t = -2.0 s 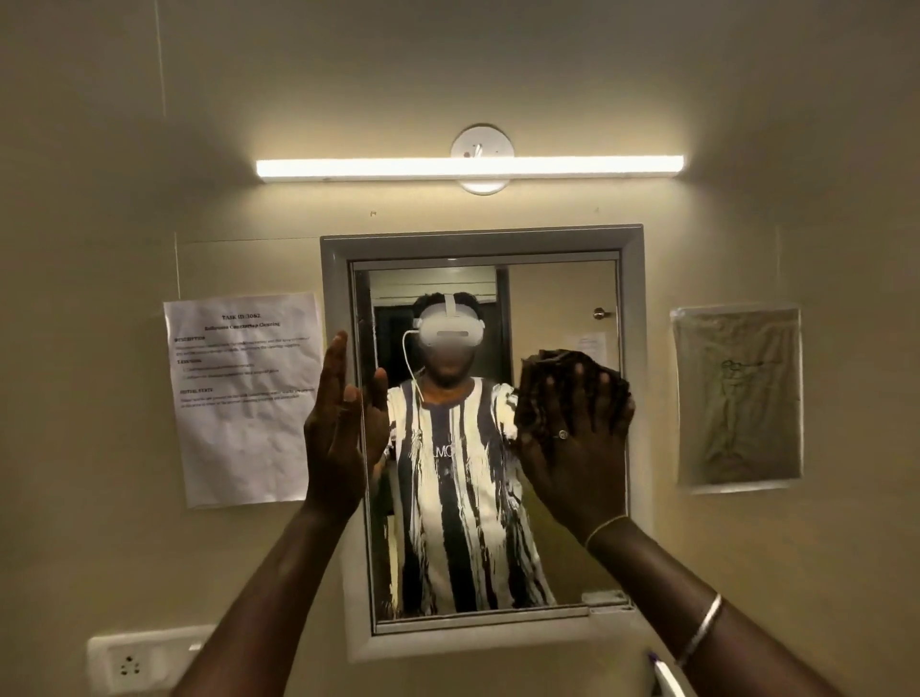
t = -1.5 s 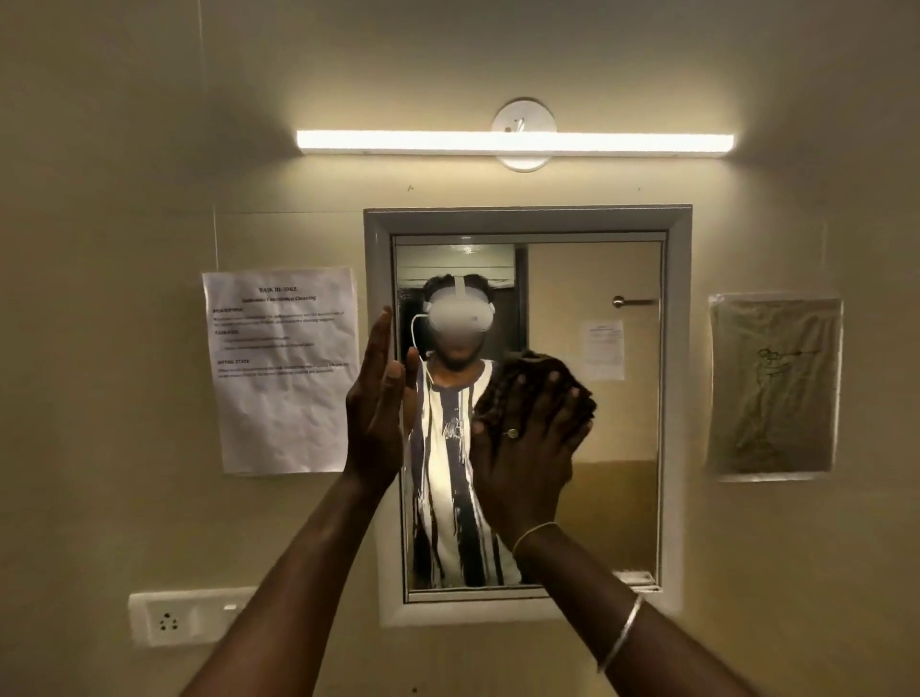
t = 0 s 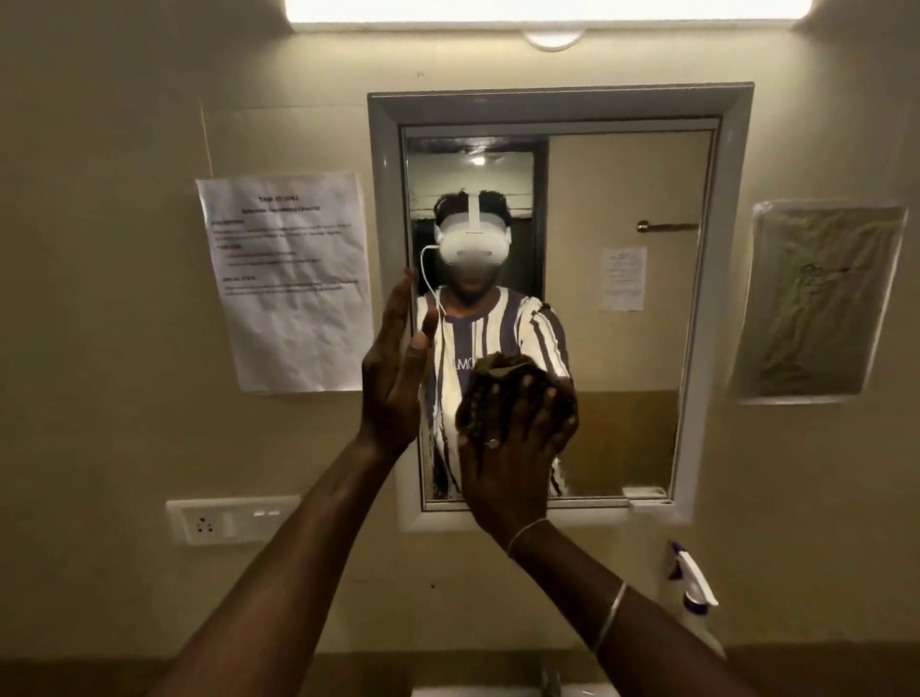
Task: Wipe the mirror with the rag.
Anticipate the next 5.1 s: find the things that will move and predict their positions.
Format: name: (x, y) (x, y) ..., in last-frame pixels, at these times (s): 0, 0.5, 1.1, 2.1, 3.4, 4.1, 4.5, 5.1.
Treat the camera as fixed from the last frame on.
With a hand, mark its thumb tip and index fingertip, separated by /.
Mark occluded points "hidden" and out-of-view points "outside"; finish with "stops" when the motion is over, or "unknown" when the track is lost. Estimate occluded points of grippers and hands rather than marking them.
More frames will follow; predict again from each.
dark checkered rag: (517, 398) (493, 421) (630, 440) (546, 497) (412, 437) (389, 122) (389, 95) (548, 85)
left hand: (416, 325)/(399, 281) (426, 363)/(415, 313) (437, 396)/(428, 349) (427, 411)/(425, 364) (349, 391)/(351, 348) (360, 275)/(347, 228) unknown
right hand: (465, 430)/(515, 379) (474, 470)/(469, 417) (578, 455)/(635, 429) (541, 547)/(523, 501) (393, 490)/(384, 434) (359, 193)/(355, 109) (373, 159)/(355, 89) (531, 145)/(523, 81)

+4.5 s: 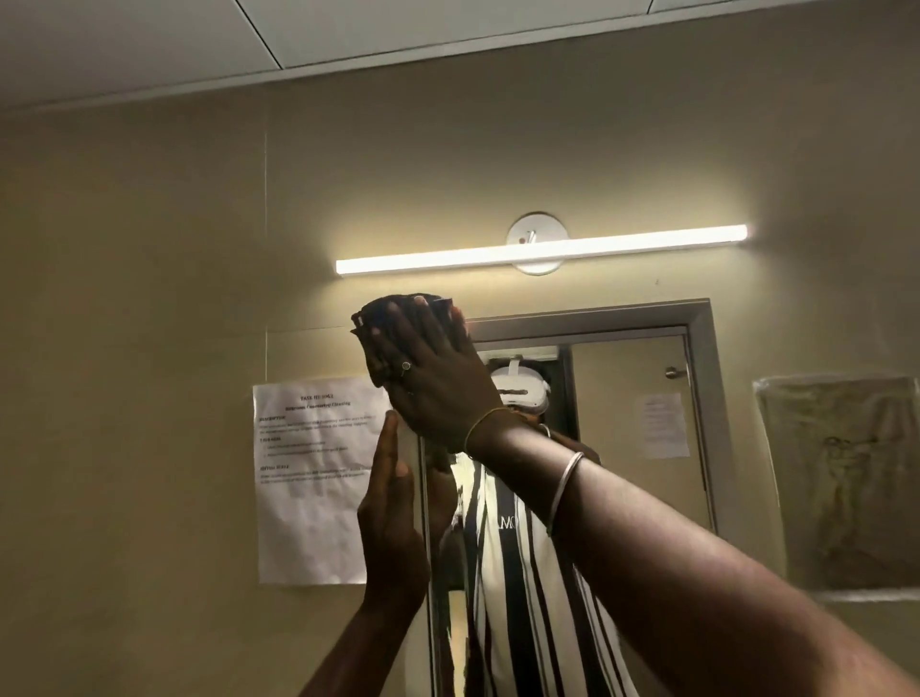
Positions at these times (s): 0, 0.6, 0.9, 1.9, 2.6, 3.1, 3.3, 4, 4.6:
dark checkered rag: (405, 331) (532, 315) (624, 304) (711, 448) (740, 677) outside outside outside outside
right hand: (391, 377)/(379, 328) (523, 360)/(511, 313) (614, 352)/(604, 303) (693, 499)/(701, 439) outside/(729, 658) outside outside outside outside

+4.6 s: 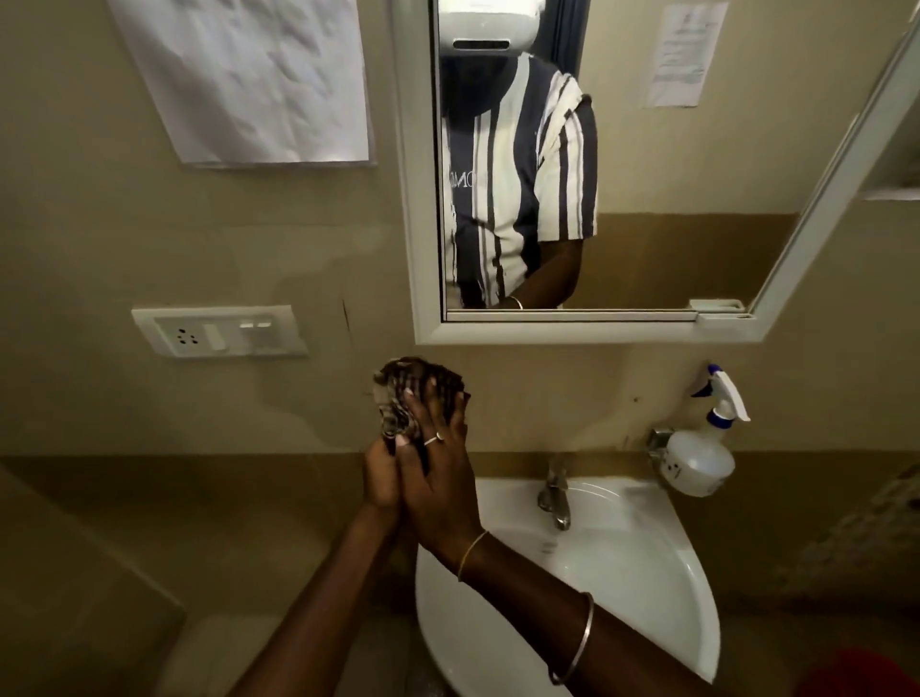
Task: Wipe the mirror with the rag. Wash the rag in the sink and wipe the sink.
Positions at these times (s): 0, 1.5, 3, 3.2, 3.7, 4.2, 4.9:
dark checkered rag: (417, 397) (549, 458) (557, 529) (559, 559) (619, 526) (555, 464) (561, 558)
left hand: (406, 424)/(431, 408) (544, 454)/(547, 454) (541, 516)/(548, 514) (549, 542)/(556, 542) (543, 517)/(551, 506) (520, 485)/(519, 484) (542, 534)/(555, 544)
right hand: (407, 433)/(413, 384) (571, 491)/(561, 453) (556, 551)/(553, 507) (576, 602)/(565, 545) (619, 523)/(611, 509) (568, 452)/(545, 462) (587, 545)/(552, 537)

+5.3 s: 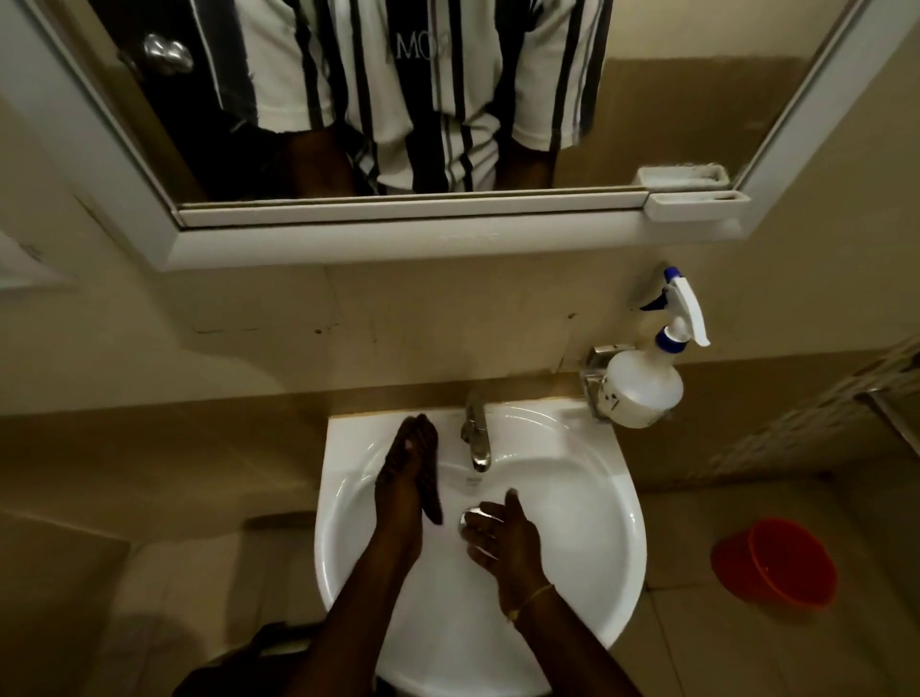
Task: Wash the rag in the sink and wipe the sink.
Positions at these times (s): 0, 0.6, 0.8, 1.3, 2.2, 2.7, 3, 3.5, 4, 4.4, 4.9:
dark checkered rag: (421, 463) (468, 438) (473, 471) (441, 529) (428, 426) (339, 453) (429, 431) (336, 472) (335, 482) (331, 509) (332, 501)
left hand: (411, 449)/(417, 442) (462, 435)/(474, 427) (466, 456)/(479, 450) (415, 495)/(419, 492) (332, 470)/(332, 453) (287, 496)/(302, 479) (299, 489)/(307, 473) (278, 510)/(301, 497) (262, 579)/(285, 562) (263, 606)/(290, 582) (246, 577)/(273, 553)
right hand: (505, 492)/(474, 510) (556, 527)/(529, 533) (545, 527)/(520, 531) (438, 535)/(439, 518) (387, 444)/(424, 412) (306, 484)/(313, 450) (405, 453)/(428, 421) (304, 506)/(311, 469) (304, 505)/(322, 462) (304, 541)/(313, 496) (306, 529)/(316, 488)

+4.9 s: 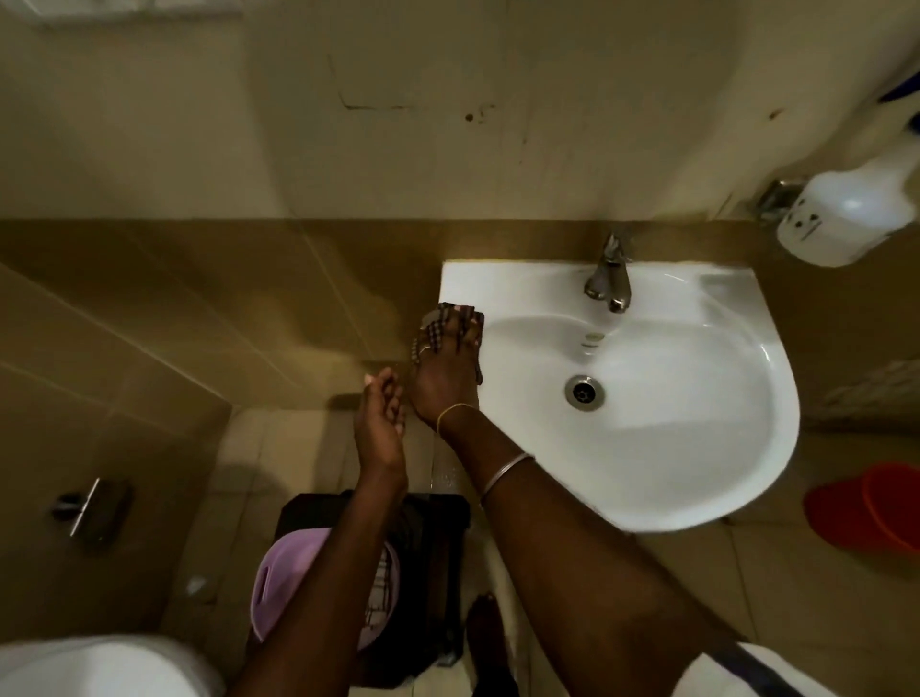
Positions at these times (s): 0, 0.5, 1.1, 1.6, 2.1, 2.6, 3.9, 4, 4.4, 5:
dark checkered rag: (448, 333) (466, 431) (502, 469) (592, 503) (696, 491) (747, 447) (659, 285) (659, 282) (692, 289) (676, 289)
left hand: (373, 378)/(392, 371) (411, 418)/(435, 410) (436, 445)/(459, 431) (513, 448)/(529, 431) (635, 452)/(649, 442) (681, 429)/(684, 423) (638, 324)/(631, 316) (627, 326)/(624, 319) (590, 316)/(597, 311) (564, 323)/(566, 313)
right hand: (424, 354)/(432, 321) (466, 473)/(447, 413) (476, 501)/(481, 460) (574, 530)/(564, 492) (675, 495)/(662, 491) (719, 456)/(715, 448) (624, 310)/(633, 271) (628, 301)/(630, 271) (673, 293)/(692, 268) (657, 299)/(663, 276)

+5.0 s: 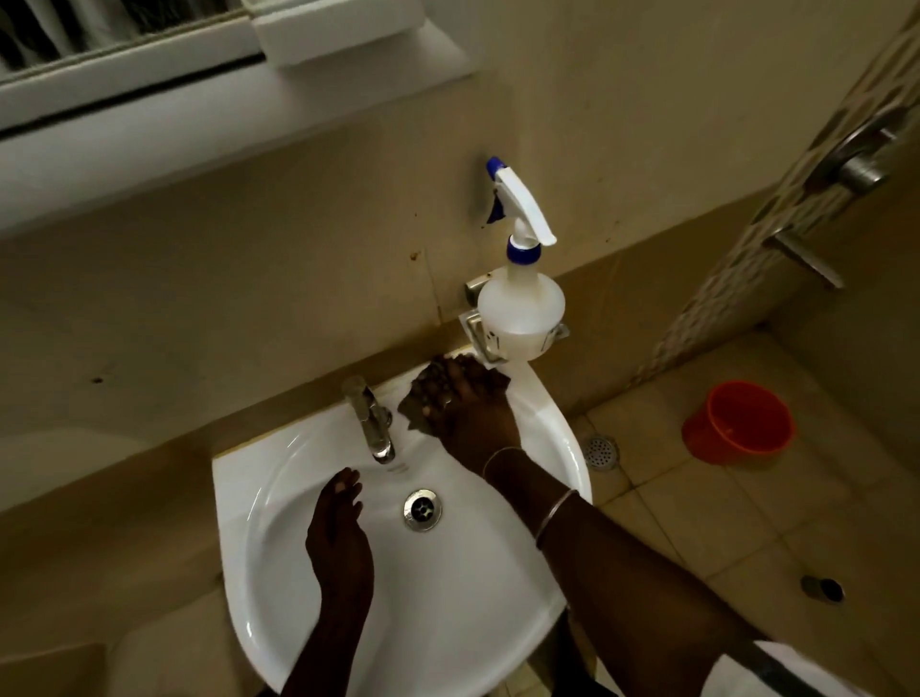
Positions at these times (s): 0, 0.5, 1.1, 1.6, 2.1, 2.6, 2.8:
dark checkered rag: (448, 388) (423, 399) (411, 399) (382, 453) (455, 458) (463, 498) (445, 495)
left hand: (342, 494)/(347, 473) (317, 497)/(326, 475) (306, 512)/(319, 490) (309, 512)/(322, 491) (318, 529)/(332, 506) (324, 536)/(333, 512) (319, 537)/(328, 513)
right hand: (434, 409)/(434, 377) (397, 423)/(395, 387) (433, 382)/(417, 371) (389, 417)/(376, 421) (489, 433)/(454, 430) (487, 489)/(460, 474) (455, 490)/(469, 470)

